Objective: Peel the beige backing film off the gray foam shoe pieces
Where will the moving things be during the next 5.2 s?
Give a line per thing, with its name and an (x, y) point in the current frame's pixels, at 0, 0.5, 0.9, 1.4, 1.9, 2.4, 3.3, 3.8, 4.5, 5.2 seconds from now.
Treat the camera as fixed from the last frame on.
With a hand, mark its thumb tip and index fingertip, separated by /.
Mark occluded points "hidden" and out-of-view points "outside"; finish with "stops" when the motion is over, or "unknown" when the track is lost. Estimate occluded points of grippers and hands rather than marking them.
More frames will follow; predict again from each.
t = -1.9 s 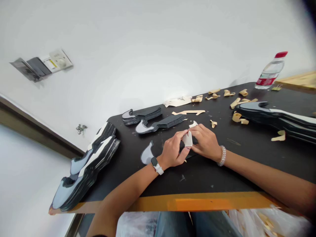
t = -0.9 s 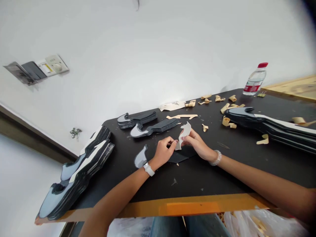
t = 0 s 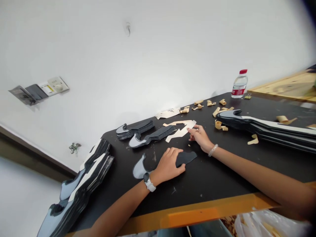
gray and black foam shoe piece: (139, 169) (161, 199) (169, 206) (173, 211) (175, 212) (175, 211) (175, 211) (181, 221) (178, 220) (177, 223)
off-white zigzag overlay strip: (181, 132) (184, 140) (193, 151) (181, 159) (178, 160) (177, 160) (178, 161) (178, 165) (177, 164) (183, 165)
left hand: (184, 165)/(184, 151) (166, 146)/(166, 143) (174, 153)/(172, 146) (171, 152)/(169, 147) (171, 152)/(169, 148) (172, 152)/(169, 148) (171, 152)/(169, 148) (171, 148)/(170, 151) (170, 149)/(170, 151) (171, 151)/(173, 153)
right hand: (186, 128)/(192, 126) (184, 127)/(188, 134) (180, 133)/(182, 137) (172, 144)/(176, 143) (173, 145)/(175, 144) (173, 145)/(176, 144) (174, 145)/(176, 144) (172, 148)/(175, 147) (172, 142)/(178, 148) (173, 141)/(178, 155)

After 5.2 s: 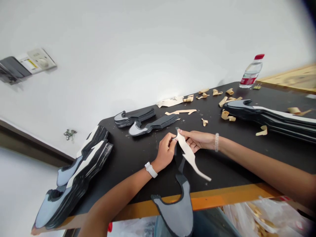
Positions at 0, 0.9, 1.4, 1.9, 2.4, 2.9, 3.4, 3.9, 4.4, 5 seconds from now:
gray and black foam shoe piece: (181, 209) (179, 209) (176, 203) (164, 205) (165, 204) (165, 203) (166, 203) (166, 202) (167, 201) (172, 206)
off-white zigzag overlay strip: (189, 154) (183, 153) (177, 151) (174, 155) (174, 156) (175, 158) (184, 157) (176, 155) (184, 137) (186, 138)
left hand: (177, 140)/(178, 142) (173, 136)/(173, 139) (170, 135)/(170, 137) (171, 136)/(171, 138) (170, 135)/(171, 138) (172, 136)/(173, 138) (173, 137)/(174, 138) (172, 135)/(172, 137) (173, 134)/(173, 137) (173, 135)/(171, 143)
right hand: (178, 130)/(183, 144) (176, 137)/(184, 139) (180, 142)/(175, 137) (179, 152)/(172, 145) (182, 152)/(172, 150) (179, 153)/(176, 151) (183, 149)/(183, 150) (184, 149)/(174, 148) (184, 140)/(181, 139) (181, 141)/(176, 139)

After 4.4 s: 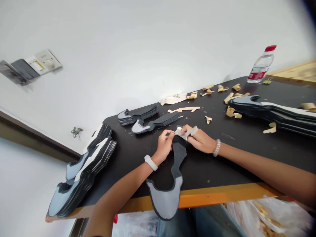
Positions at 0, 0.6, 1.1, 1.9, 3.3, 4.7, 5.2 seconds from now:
gray and black foam shoe piece: (168, 196) (173, 201) (179, 204) (180, 204) (180, 206) (193, 201) (191, 199)
off-white zigzag overlay strip: (186, 134) (188, 136) (186, 151) (183, 153) (183, 149) (183, 151) (182, 146)
right hand: (186, 138)/(183, 136) (183, 138)/(178, 137) (184, 144)/(178, 144) (185, 145)/(181, 145) (187, 144)/(185, 145) (186, 144)/(182, 146) (187, 145)/(179, 140)

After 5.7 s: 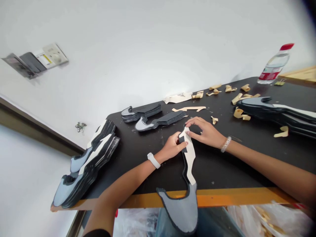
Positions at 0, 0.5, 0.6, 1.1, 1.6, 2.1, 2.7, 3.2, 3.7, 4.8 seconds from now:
gray and black foam shoe piece: (184, 204) (177, 195) (178, 194) (170, 193) (170, 193) (168, 200) (169, 202) (181, 182) (184, 182) (185, 184)
off-white zigzag overlay strip: (190, 153) (184, 150) (184, 150) (186, 149) (186, 150) (186, 154) (189, 155) (180, 138) stops
left hand: (189, 144)/(186, 139) (184, 138)/(182, 133) (183, 137)/(181, 133) (187, 140)/(185, 137) (187, 141)/(186, 138) (187, 137)/(186, 140) (189, 138)/(184, 148) (176, 128)/(177, 134) (176, 128)/(177, 133) (177, 129)/(180, 132)
right hand: (188, 132)/(187, 128) (188, 138)/(188, 137) (189, 138)/(187, 137) (190, 128)/(190, 128) (190, 128)/(190, 127) (189, 128)/(187, 128) (190, 126)/(190, 127) (187, 135)/(182, 130) (186, 141)/(181, 132) (188, 135)/(182, 133)

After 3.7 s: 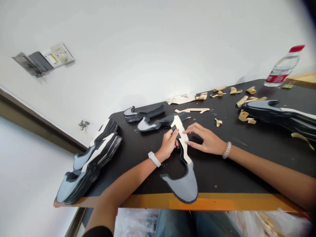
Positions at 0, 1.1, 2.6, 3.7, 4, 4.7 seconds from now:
gray and black foam shoe piece: (186, 184) (187, 187) (183, 184) (177, 184) stops
left hand: (179, 130)/(180, 134) (180, 130)/(182, 134) (180, 130)/(181, 134) (182, 131)/(180, 140) stops
right hand: (189, 143)/(184, 134) (191, 137)/(185, 135) (190, 140)/(187, 139) (188, 148)/(189, 145) (187, 155)/(181, 144) (187, 156)/(192, 148)

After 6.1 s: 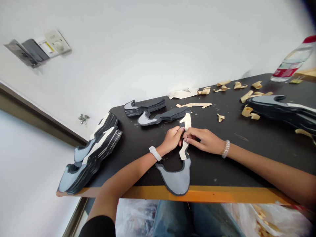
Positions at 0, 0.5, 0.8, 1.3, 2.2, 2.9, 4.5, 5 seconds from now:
gray and black foam shoe piece: (179, 178) (179, 178) (179, 175) (182, 172) (196, 183) (197, 184) (197, 184) (185, 177)
off-white zigzag overlay strip: (186, 138) (186, 138) (185, 136) (181, 129) (189, 140) (189, 140) (190, 139) (198, 140)
left hand: (184, 127)/(183, 136) (184, 128)/(183, 136) (181, 125)/(181, 133) (176, 124)/(176, 131) (183, 139)/(188, 135) (187, 138)/(189, 135) (188, 140)/(189, 134) (179, 132)/(185, 126)
right hand: (187, 141)/(185, 138) (188, 143)/(185, 142) (187, 147)/(179, 132) (187, 142)/(184, 140) (198, 159)/(193, 157) (197, 161)/(194, 159) unknown

